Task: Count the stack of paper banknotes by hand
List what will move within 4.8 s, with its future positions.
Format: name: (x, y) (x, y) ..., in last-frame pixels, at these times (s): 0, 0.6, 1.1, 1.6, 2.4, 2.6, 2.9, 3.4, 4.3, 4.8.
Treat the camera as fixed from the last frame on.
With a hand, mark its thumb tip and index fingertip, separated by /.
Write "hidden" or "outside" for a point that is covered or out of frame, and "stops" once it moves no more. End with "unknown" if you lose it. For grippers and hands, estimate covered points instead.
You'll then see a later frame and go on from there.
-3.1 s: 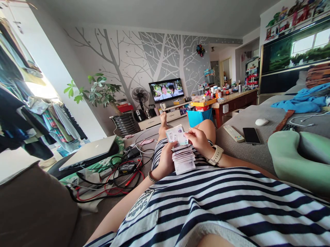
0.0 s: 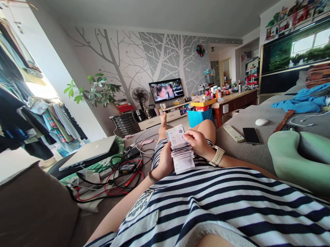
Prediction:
left hand: (180, 144)/(177, 145) (178, 142)/(179, 146) (181, 142)/(177, 145) (177, 140)/(179, 140) (176, 142)/(177, 142) (179, 144)/(177, 143) (180, 143)/(178, 143) (183, 148)/(179, 146) (178, 141)/(178, 141) (175, 138)/(179, 137)

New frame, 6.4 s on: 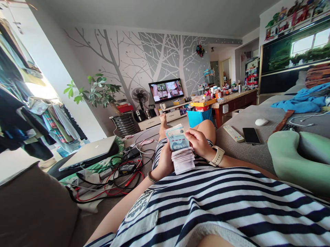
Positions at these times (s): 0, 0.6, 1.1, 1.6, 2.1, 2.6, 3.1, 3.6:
left hand: (181, 146)/(177, 146) (177, 140)/(176, 142) (174, 137)/(177, 140) unknown

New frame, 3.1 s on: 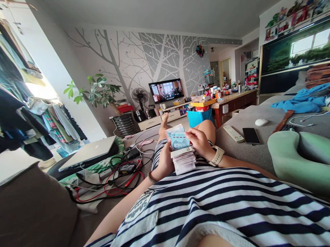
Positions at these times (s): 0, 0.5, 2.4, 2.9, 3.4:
left hand: (175, 139)/(175, 143) (180, 145)/(177, 146) (177, 138)/(177, 144) (178, 141)/(178, 142) unknown

